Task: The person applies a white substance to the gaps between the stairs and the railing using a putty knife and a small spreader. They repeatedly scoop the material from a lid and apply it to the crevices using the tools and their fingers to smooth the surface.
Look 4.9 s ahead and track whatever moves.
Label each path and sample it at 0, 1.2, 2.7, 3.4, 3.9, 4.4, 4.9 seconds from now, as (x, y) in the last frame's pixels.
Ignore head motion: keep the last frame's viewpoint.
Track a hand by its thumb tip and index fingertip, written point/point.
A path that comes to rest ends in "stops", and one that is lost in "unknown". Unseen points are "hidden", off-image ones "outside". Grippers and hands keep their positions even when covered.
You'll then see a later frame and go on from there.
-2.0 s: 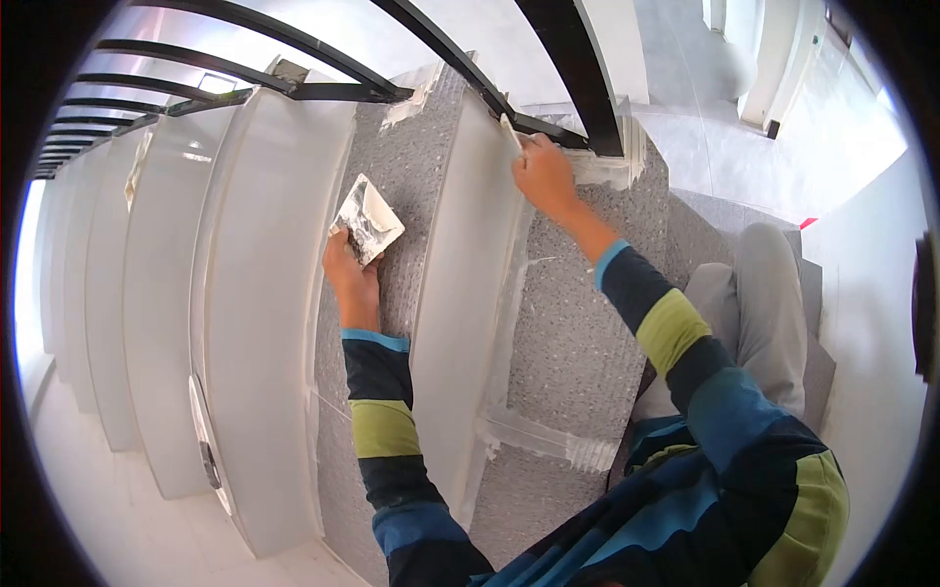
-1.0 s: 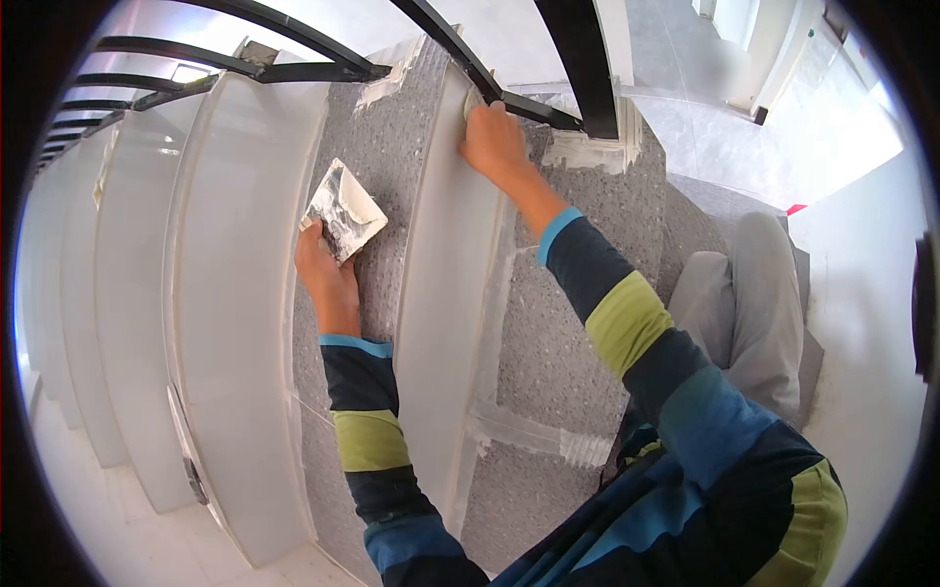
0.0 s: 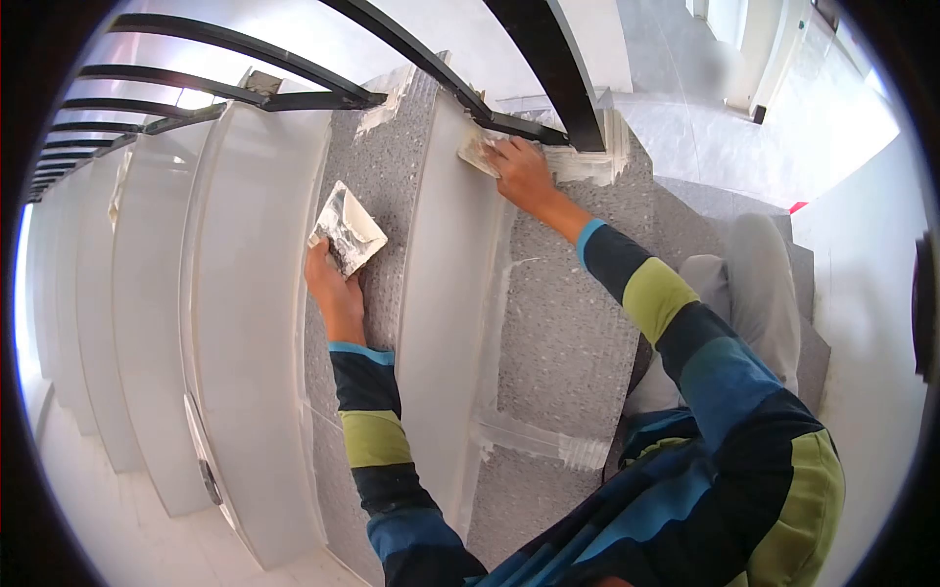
metal putty scraper: (350, 229) (448, 285) (336, 230) stops
yellow plastic spreader: (479, 150) (501, 255) (464, 130) (476, 142) (501, 162) (477, 142) (476, 130)
left hand: (322, 239)/(328, 227) (409, 270)/(425, 262) (311, 239)/(320, 226) stops
right hand: (502, 164)/(487, 145) (547, 230)/(513, 232) (476, 154)/(470, 140) (497, 156)/(475, 137) (517, 175)/(503, 154) (489, 161)/(485, 141) (479, 151)/(477, 134)

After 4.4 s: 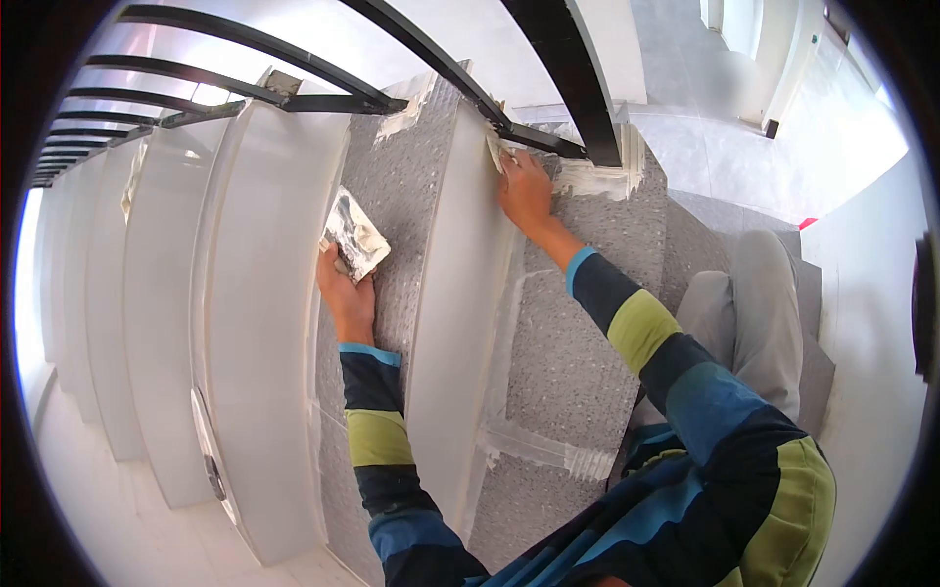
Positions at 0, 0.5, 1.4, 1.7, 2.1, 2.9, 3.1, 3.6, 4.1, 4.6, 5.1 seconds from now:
metal putty scraper: (355, 235) (357, 234) (367, 239) (495, 312) (535, 387) (518, 493) (512, 493) (516, 492) (511, 497) (638, 542) outside
yellow plastic spreader: (496, 153) (495, 141) (529, 221) (615, 301) (580, 399) (664, 279) (676, 263) (685, 296) (514, 391) (446, 525) (121, 374)
left hand: (329, 242)/(336, 227) (330, 241)/(337, 226) (339, 243)/(346, 223) (447, 312)/(457, 282) (505, 397)/(511, 374) (505, 512)/(503, 502) (504, 511)/(500, 503) (501, 509)/(501, 505) (492, 510)/(497, 505) (629, 557)/(627, 552) outside
right hand: (508, 173)/(504, 152) (498, 162)/(497, 145) (552, 229)/(542, 212) (636, 303)/(618, 280) (600, 385)/(574, 390) (677, 288)/(678, 278) (690, 272)/(688, 264) (701, 300)/(688, 285) (522, 397)/(522, 369) (440, 534)/(454, 509) (120, 376)/(127, 372)

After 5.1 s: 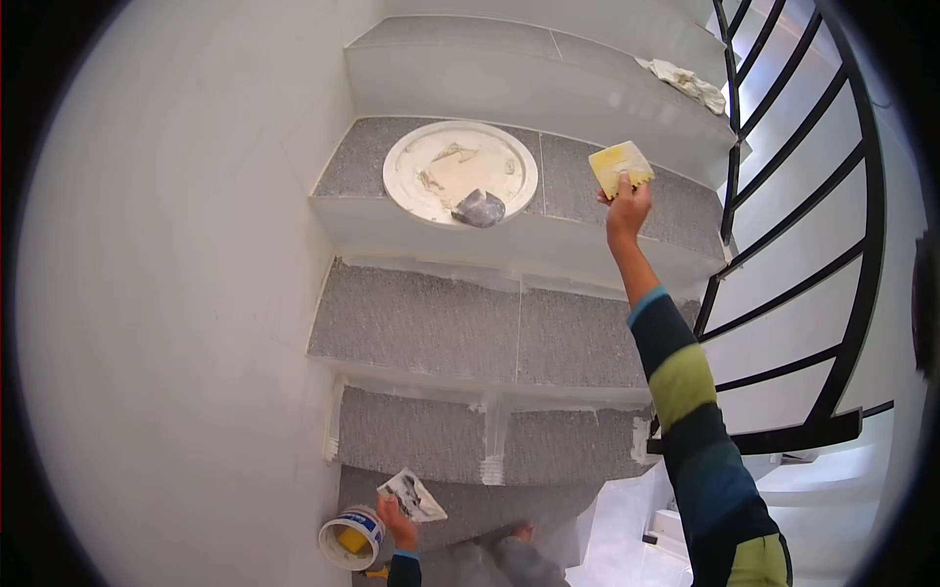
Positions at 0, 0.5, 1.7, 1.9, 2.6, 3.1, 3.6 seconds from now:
metal putty scraper: (413, 497) (397, 536) (391, 560) (362, 541) (342, 510) (362, 487) (383, 483)
yellow plastic spreader: (620, 167) (588, 180) (586, 179) (586, 178) (587, 181) (584, 178) (579, 179)
left hand: (390, 495)/(391, 482) (378, 535)/(372, 520) (365, 565)/(354, 540) (333, 542)/(329, 518) (304, 513)/(300, 491) (342, 507)/(333, 491) (375, 498)/(357, 488)
right hand: (624, 174)/(617, 173) (595, 175)/(596, 177) (594, 175)/(597, 175) (592, 173)/(595, 176) (588, 179)/(594, 182) (591, 172)/(594, 171) (589, 174)/(582, 176)

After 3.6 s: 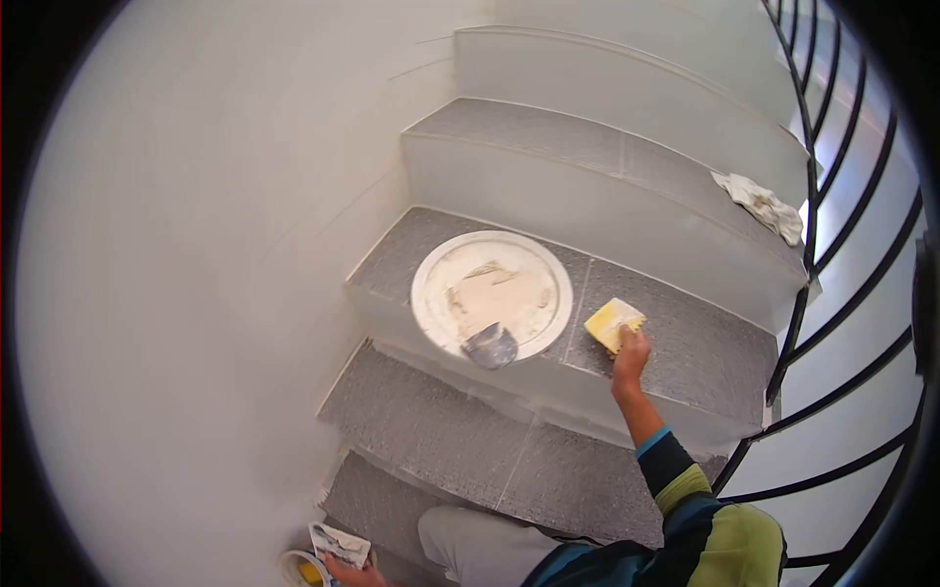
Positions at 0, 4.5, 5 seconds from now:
metal putty scraper: (341, 547) hidden (321, 565)
yellow plastic spreader: (614, 324) (555, 308) (555, 308)

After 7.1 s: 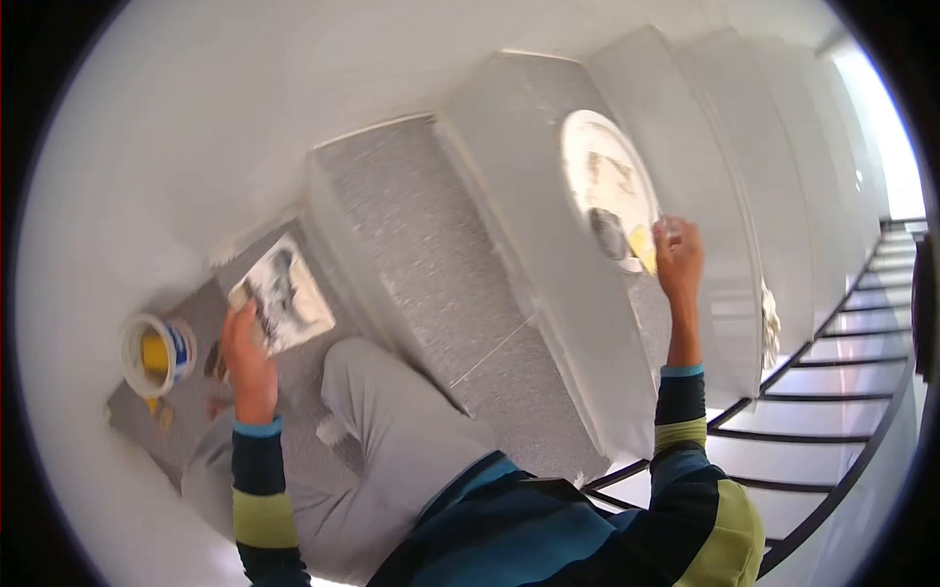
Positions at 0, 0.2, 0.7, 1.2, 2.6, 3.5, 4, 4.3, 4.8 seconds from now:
metal putty scraper: (285, 296) (303, 293) (448, 316) (313, 346) (599, 235) (593, 235) (596, 235) (596, 233) (585, 259)
yellow plastic spreader: (642, 247) (642, 247) (642, 247) (642, 247) (650, 181) (642, 173) (616, 185) (617, 191) (629, 280)
crumpled gray plastic piece: (608, 233) (608, 233) (612, 228) (632, 146) (620, 139) stops
left hand: (272, 326)/(252, 295) (295, 317)/(271, 282) (417, 306)/(425, 276) (289, 351)/(291, 333) (579, 224)/(589, 213) (570, 222)/(579, 214) (572, 223)/(579, 213) (566, 220)/(572, 212) (559, 258)/(564, 238)
right hand: (657, 225)/(666, 218) (645, 258)/(650, 253) (620, 240)/(642, 229) (646, 158)/(640, 121) (655, 196)/(652, 189) (646, 178)/(640, 177) (639, 202)/(637, 198) (641, 207)/(639, 203) (641, 287)/(646, 273)

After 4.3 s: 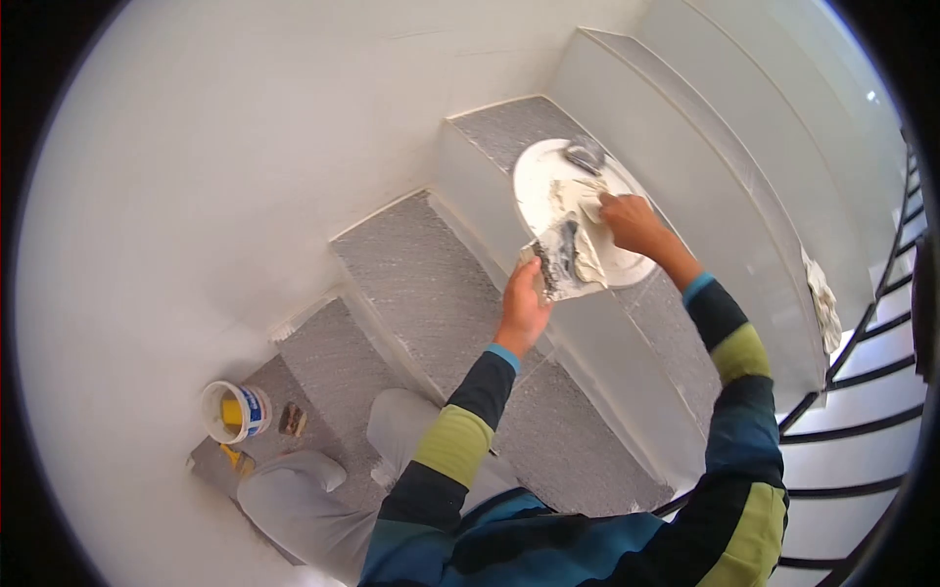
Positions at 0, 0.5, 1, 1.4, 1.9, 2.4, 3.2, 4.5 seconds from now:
metal putty scraper: (567, 260) (518, 292) (499, 375) (435, 371) (404, 364) (337, 358) (310, 360) (257, 347)
yellow plastic spreader: (595, 210) (574, 301) (530, 346) (520, 336) (636, 253) (643, 245) hidden hidden
left hand: (529, 256)/(541, 246) (484, 298)/(493, 278) (480, 399)/(473, 372) (408, 376)/(414, 356) (367, 356)/(376, 341) (316, 356)/(325, 349) (300, 366)/(298, 356) (236, 366)/(245, 353)
right hand: (621, 218)/(618, 214) (583, 305)/(567, 290) (554, 347)/(528, 330) (530, 367)/(512, 339) (645, 262)/(651, 259) (669, 210)/(676, 207) (342, 341)/(310, 347) (353, 242)/(326, 245)

